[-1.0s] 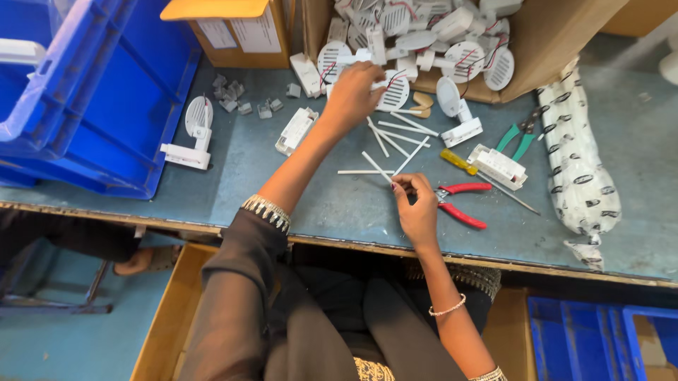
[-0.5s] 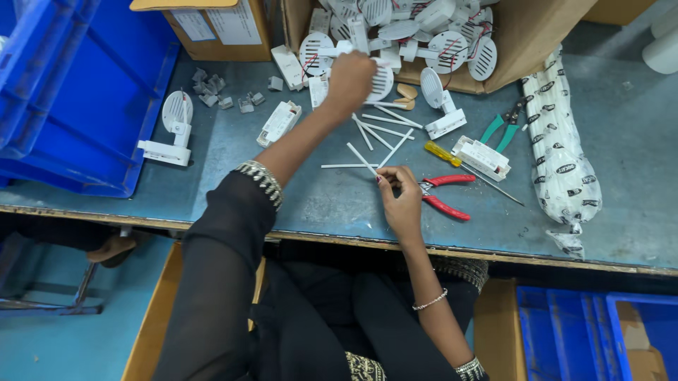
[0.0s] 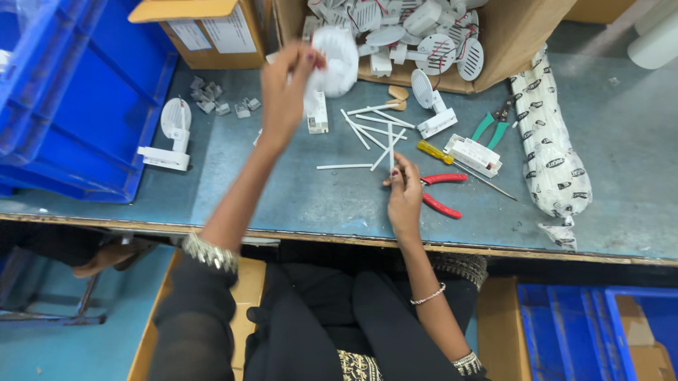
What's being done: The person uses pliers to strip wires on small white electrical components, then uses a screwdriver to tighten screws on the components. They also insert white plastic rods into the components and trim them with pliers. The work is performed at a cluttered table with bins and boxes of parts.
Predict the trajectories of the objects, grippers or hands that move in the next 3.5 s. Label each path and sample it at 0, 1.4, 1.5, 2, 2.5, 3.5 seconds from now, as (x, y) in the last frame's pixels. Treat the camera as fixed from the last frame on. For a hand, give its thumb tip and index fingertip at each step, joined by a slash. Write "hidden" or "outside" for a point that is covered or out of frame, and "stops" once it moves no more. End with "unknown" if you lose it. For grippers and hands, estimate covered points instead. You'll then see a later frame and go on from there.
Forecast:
white round slotted light fixture with wires: (332, 64) (362, 173) (360, 170) (356, 176) stops
thin white plastic rod: (391, 148) (418, 155) (417, 161) (418, 161) (420, 154) (420, 166)
left hand: (311, 56)/(319, 67) (377, 183)/(379, 177) (377, 184)/(379, 178) (371, 187)/(373, 182) stops
right hand: (394, 170)/(392, 157) (396, 172)/(399, 161) (397, 174)/(397, 162) (396, 174)/(395, 166) (397, 172)/(393, 167) (394, 181)/(388, 173)

